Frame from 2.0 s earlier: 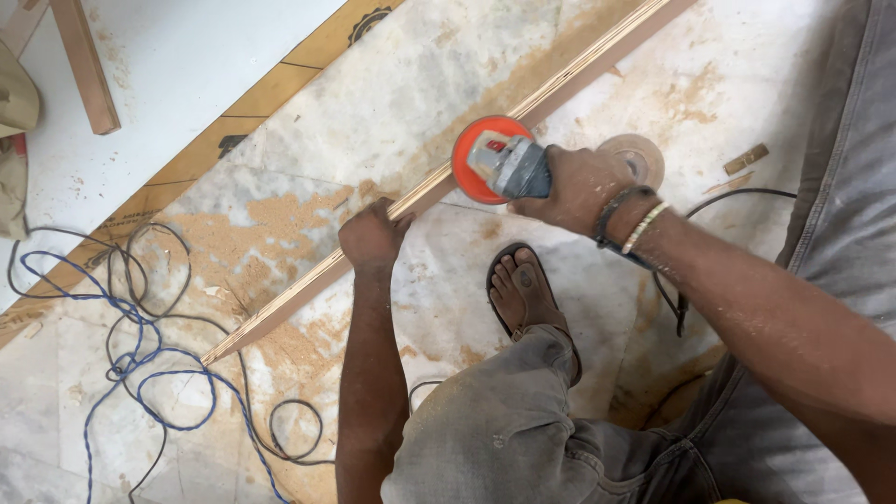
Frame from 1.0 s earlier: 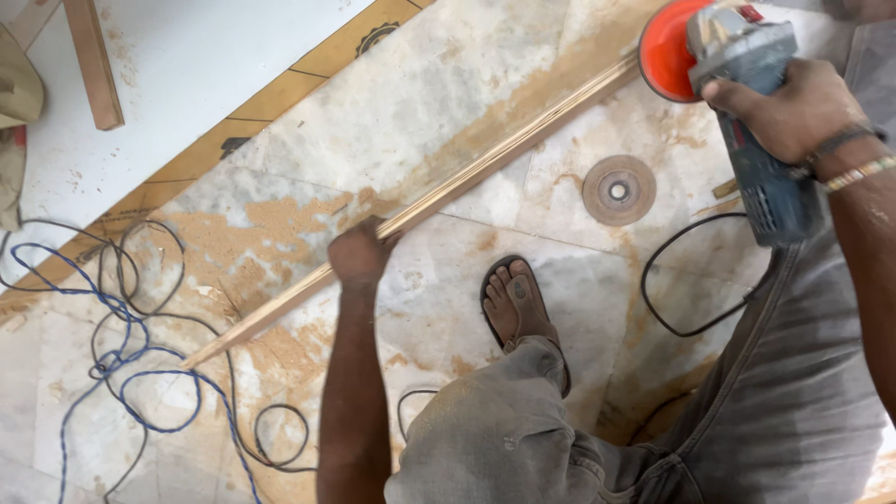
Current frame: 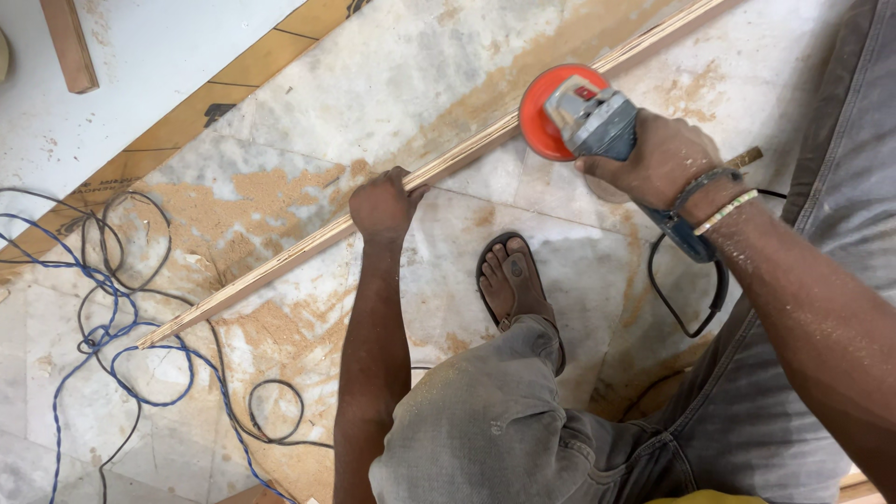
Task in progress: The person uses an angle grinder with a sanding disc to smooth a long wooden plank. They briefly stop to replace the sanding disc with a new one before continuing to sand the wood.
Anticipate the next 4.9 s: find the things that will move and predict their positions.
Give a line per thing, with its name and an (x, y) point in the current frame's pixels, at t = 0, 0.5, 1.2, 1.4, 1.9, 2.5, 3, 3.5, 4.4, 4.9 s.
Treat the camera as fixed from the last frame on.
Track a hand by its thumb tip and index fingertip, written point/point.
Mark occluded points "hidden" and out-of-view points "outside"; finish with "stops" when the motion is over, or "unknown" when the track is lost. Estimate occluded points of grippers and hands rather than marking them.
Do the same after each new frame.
angle grinder with orange disc: (616, 141) (693, 101) (593, 151) (594, 144) (676, 109) (761, 69) (798, 55) (787, 30) (782, 78) (757, 113)
long plywood plank: (455, 160) (460, 156) (468, 154) (468, 153) (470, 153) (472, 154) (474, 155) (478, 146) (482, 149) (505, 122)
left hand: (429, 190)/(403, 178) (430, 191)/(402, 180) (440, 184)/(418, 172) (441, 182)/(420, 171) (441, 181)/(419, 171) (443, 183)/(417, 172) (443, 184)/(419, 174) (438, 182)/(415, 174) (438, 183)/(417, 173) (475, 156)/(455, 132)
right hand: (581, 172)/(636, 148) (649, 115)/(711, 105) (569, 184)/(615, 157) (571, 179)/(620, 152) (639, 136)/(686, 115) (720, 80)/(775, 78) (752, 59)/(814, 57) (741, 45)/(805, 48) (741, 91)/(796, 91) (721, 128)/(774, 137)

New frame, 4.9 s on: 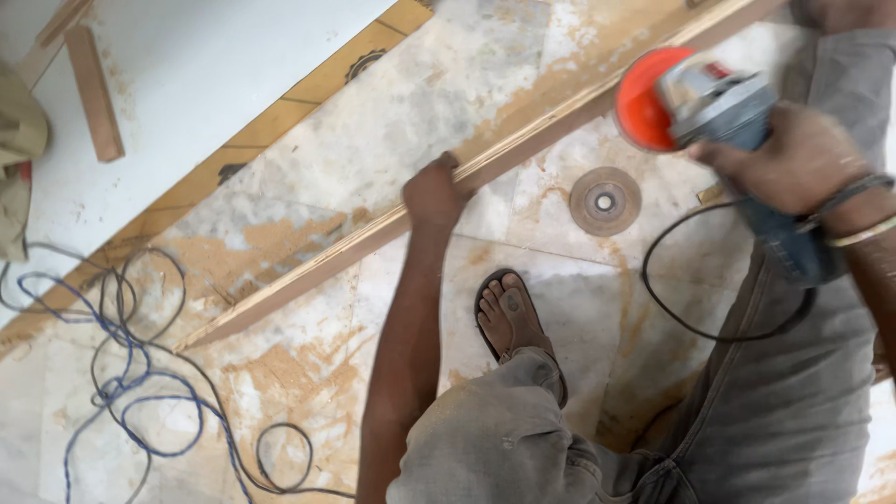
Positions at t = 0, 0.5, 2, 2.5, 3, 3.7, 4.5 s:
angle grinder with orange disc: (735, 140) (568, 169) (538, 186) (739, 166) (713, 161) (579, 168) (558, 163)
long plywood plank: (501, 157) (483, 168) (472, 179) (498, 163) (543, 131) (541, 122) (536, 126)
left hand: (474, 189)/(454, 167) (411, 224)/(390, 216) (411, 227)/(393, 211) (382, 249)/(363, 244) (428, 216)/(408, 206) (404, 230)/(386, 221) (403, 228)/(383, 218)
right hand: (702, 154)/(754, 161) (541, 201)/(586, 177) (518, 216)/(556, 190) (714, 180)/(739, 187) (679, 177)/(731, 178) (553, 201)/(595, 172) (534, 196)/(573, 168)

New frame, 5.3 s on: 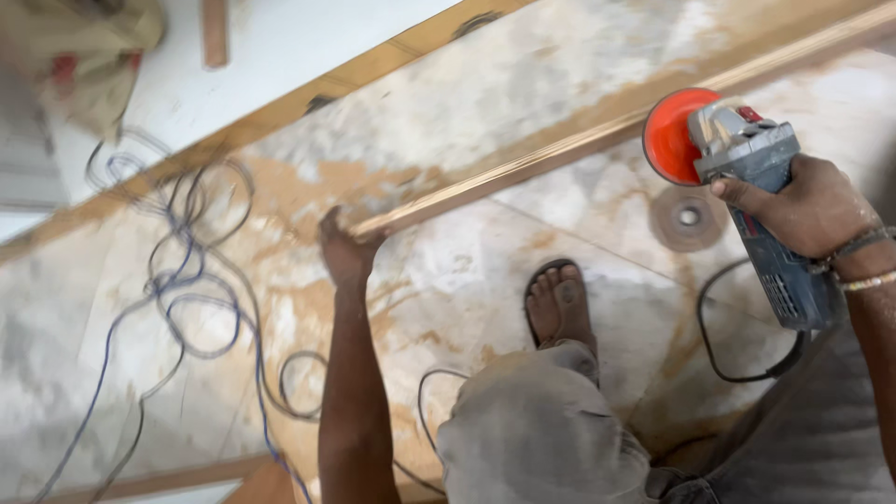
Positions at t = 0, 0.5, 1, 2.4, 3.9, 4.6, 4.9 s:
angle grinder with orange disc: (753, 182) (624, 178) (480, 220) (786, 151) (806, 135) (641, 178) (724, 150)
long plywood plank: (616, 129) (565, 149) (554, 153) (648, 119) (610, 134) (586, 147) (586, 142)
left hand: (390, 229)/(348, 206) (396, 234)/(369, 233) (399, 238)/(371, 234) (401, 237)/(378, 226) (436, 224)/(417, 209) (464, 210)/(445, 198) (465, 210)/(446, 197)
right hand: (716, 193)/(761, 205) (593, 199)/(644, 189) (463, 252)/(504, 224) (741, 149)/(785, 168) (764, 131)/(804, 157) (612, 200)/(655, 182) (691, 164)/(735, 165)

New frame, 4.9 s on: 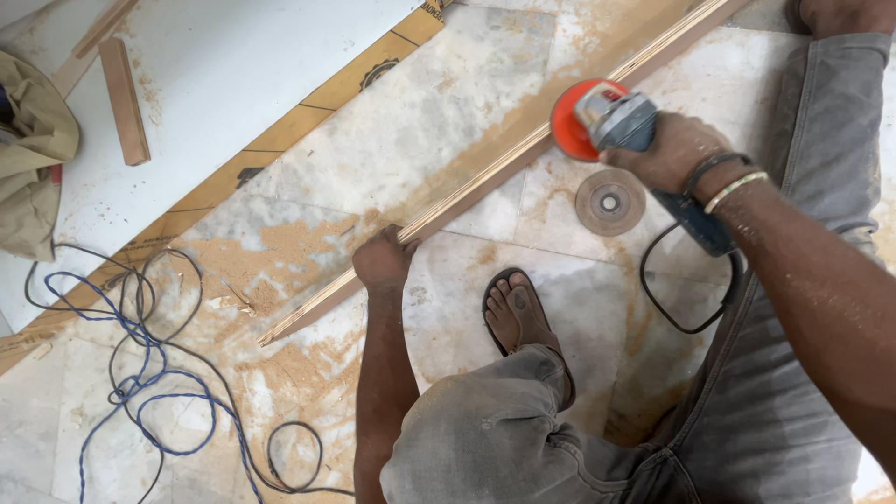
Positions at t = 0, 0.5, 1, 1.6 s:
angle grinder with orange disc: (633, 141) (614, 143) (592, 162) (717, 145)
long plywood plank: (518, 155) (515, 146) (505, 161) (524, 117)
left hand: (420, 242)/(399, 234) (410, 244)/(388, 235) (384, 268)/(362, 258) (384, 253)/(348, 233)
right hand: (605, 160)/(648, 152) (590, 174)/(629, 158) (570, 191)/(609, 169) (705, 148)/(701, 156)

